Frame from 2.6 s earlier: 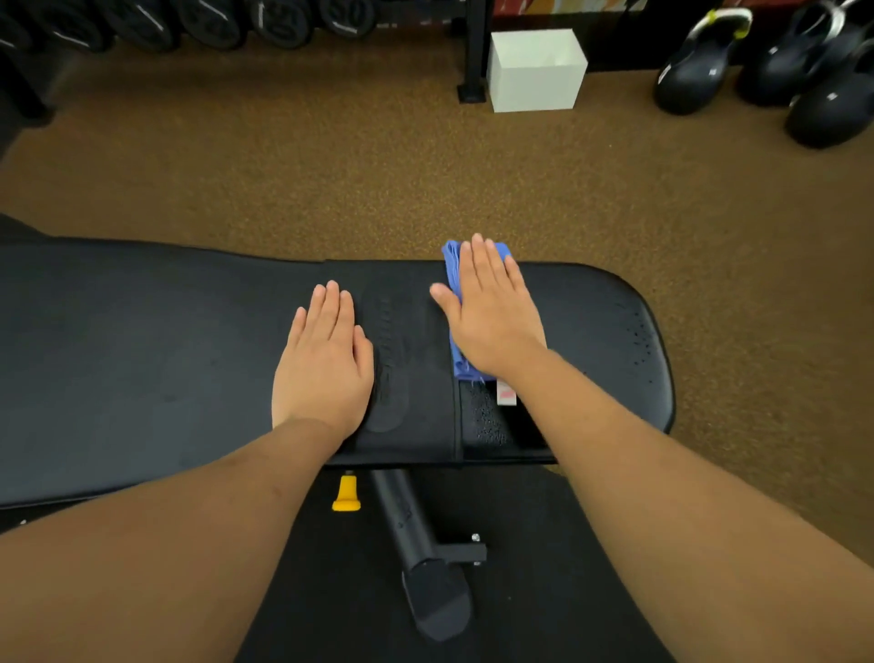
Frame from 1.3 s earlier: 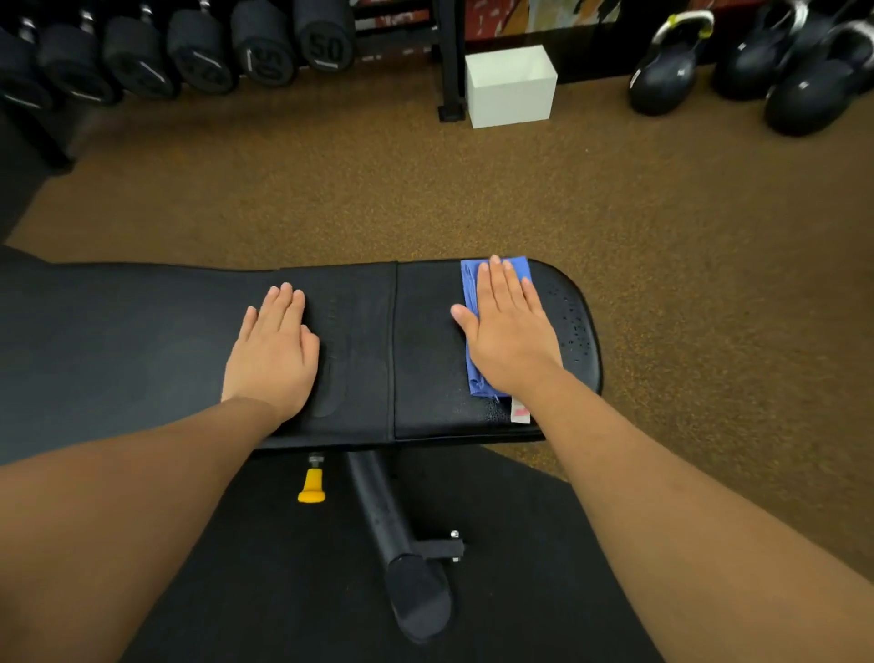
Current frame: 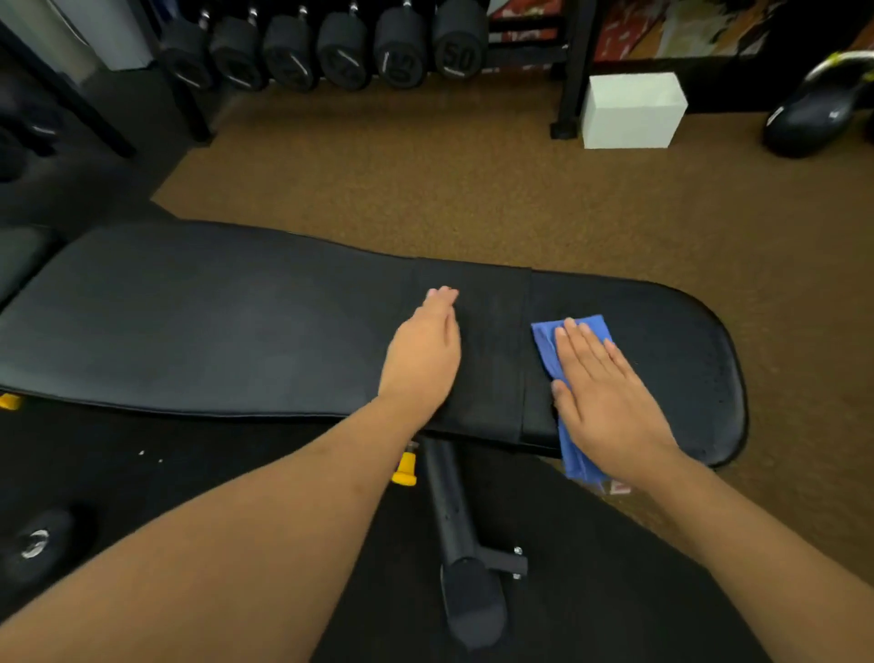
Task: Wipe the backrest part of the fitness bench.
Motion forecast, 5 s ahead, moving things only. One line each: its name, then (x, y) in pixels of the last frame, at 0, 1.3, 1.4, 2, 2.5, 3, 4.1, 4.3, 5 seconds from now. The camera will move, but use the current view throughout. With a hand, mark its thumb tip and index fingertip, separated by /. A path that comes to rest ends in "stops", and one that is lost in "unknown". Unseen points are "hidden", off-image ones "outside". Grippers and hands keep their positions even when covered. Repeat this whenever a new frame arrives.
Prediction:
blue towel: (580, 396) (442, 367) (494, 397) (605, 358) (644, 349) (650, 341) (669, 363) (667, 367) (680, 348)
left hand: (447, 315)/(450, 292) (256, 357)/(256, 328) (254, 361)/(255, 327) (538, 317)/(546, 280) (564, 323)/(548, 280) (587, 316)/(575, 278) (592, 314)/(576, 276) (593, 312)/(577, 275) (498, 308)/(499, 272)
right hand: (558, 379)/(565, 331) (404, 356)/(430, 305) (460, 392)/(476, 337) (581, 338)/(598, 294) (618, 325)/(640, 285) (622, 318)/(648, 280) (639, 335)/(665, 293) (641, 338)/(665, 295) (656, 321)/(695, 288)

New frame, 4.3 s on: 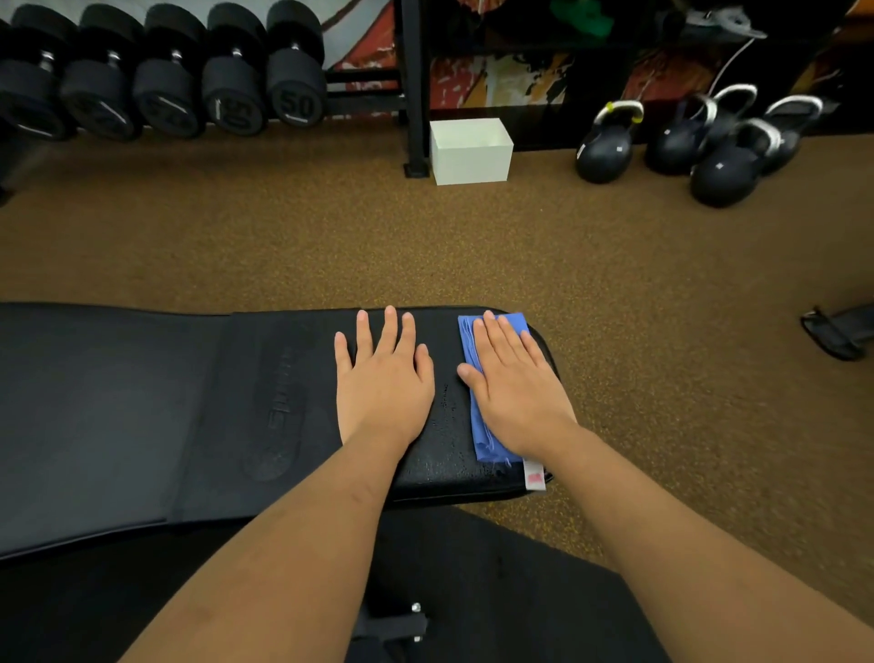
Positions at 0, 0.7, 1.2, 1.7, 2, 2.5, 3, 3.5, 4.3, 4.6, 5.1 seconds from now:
blue towel: (497, 388) (508, 367) (453, 342) (443, 440) (404, 361) (528, 427) (369, 432) (273, 353) (554, 434) (506, 427) (325, 454)
left hand: (420, 346)/(404, 310) (323, 357)/(323, 318) (321, 348)/(309, 308) (318, 343)/(310, 309) (317, 341)/(309, 309) (150, 396)/(158, 364) (68, 426)/(77, 383) stops
right hand: (467, 364)/(485, 318) (481, 345)/(512, 307) (438, 293)/(463, 303) (414, 433)/(425, 378) (356, 345)/(403, 304) (502, 409)/(519, 367) (376, 395)/(381, 364) (234, 328)/(270, 287) (570, 383)/(556, 408) (483, 434)/(524, 408) (310, 468)/(323, 428)

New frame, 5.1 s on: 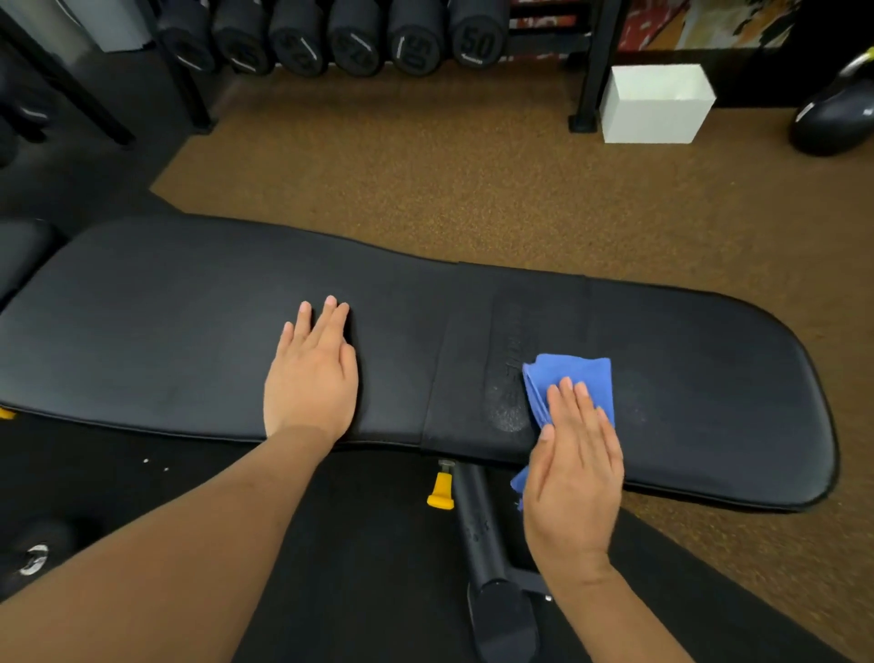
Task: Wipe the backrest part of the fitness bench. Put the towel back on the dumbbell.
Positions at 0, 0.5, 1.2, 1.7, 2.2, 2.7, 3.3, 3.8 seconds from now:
blue towel: (565, 417) (537, 413) (350, 376) (370, 368) (206, 246) outside outside outside
left hand: (337, 340)/(339, 304) (341, 337)/(341, 301) (321, 322)/(330, 293) (349, 309)/(349, 296) (198, 218)/(146, 225) outside outside outside
right hand: (553, 427)/(560, 391) (512, 433)/(532, 373) (352, 357)/(340, 294) (364, 302)/(338, 290) (192, 201)/(177, 181) outside outside outside

